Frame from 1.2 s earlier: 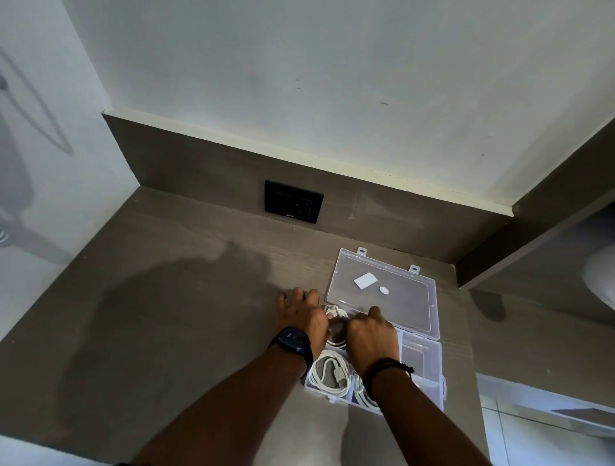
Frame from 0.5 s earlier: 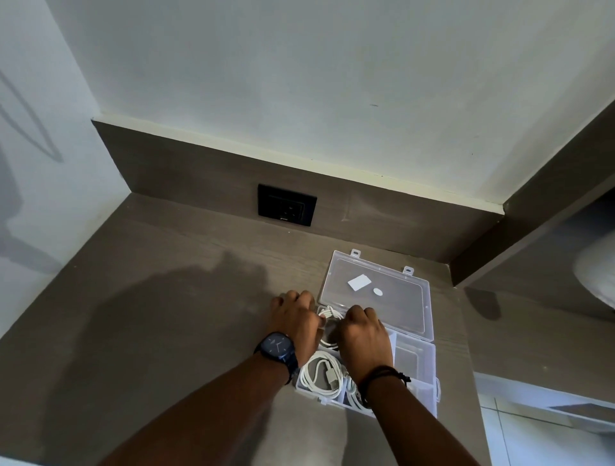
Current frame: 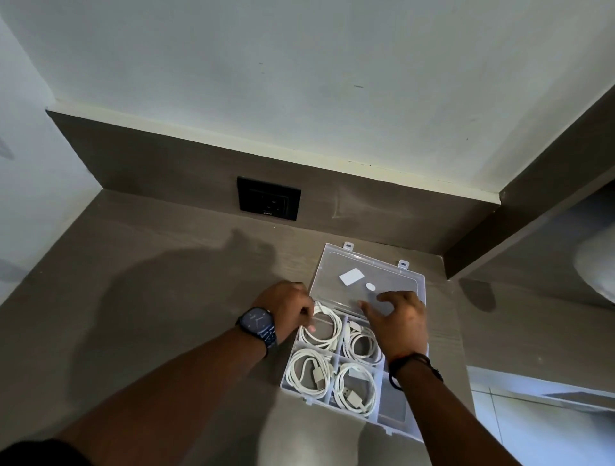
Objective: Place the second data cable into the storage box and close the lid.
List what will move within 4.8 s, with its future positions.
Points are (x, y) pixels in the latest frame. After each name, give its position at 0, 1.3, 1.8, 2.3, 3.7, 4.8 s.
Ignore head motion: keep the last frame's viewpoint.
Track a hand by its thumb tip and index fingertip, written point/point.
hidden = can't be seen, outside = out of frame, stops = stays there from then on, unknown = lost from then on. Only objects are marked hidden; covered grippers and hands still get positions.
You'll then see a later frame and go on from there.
clear plastic storage box with hinged lid: (357, 343) (363, 344) (361, 337) (359, 336) (349, 340) (361, 299)
coiled white data cable: (321, 327) (334, 334) (317, 320) stops
left hand: (317, 328)/(311, 317) (317, 349)/(308, 334) (321, 289)/(321, 274) (327, 323)/(328, 266) (306, 366)/(318, 322) (318, 326)/(330, 289)
right hand: (360, 304)/(378, 301) (390, 301)/(418, 297) (386, 300)/(421, 288) (409, 295)/(408, 295) (370, 377)/(368, 352) (376, 349)/(380, 322)

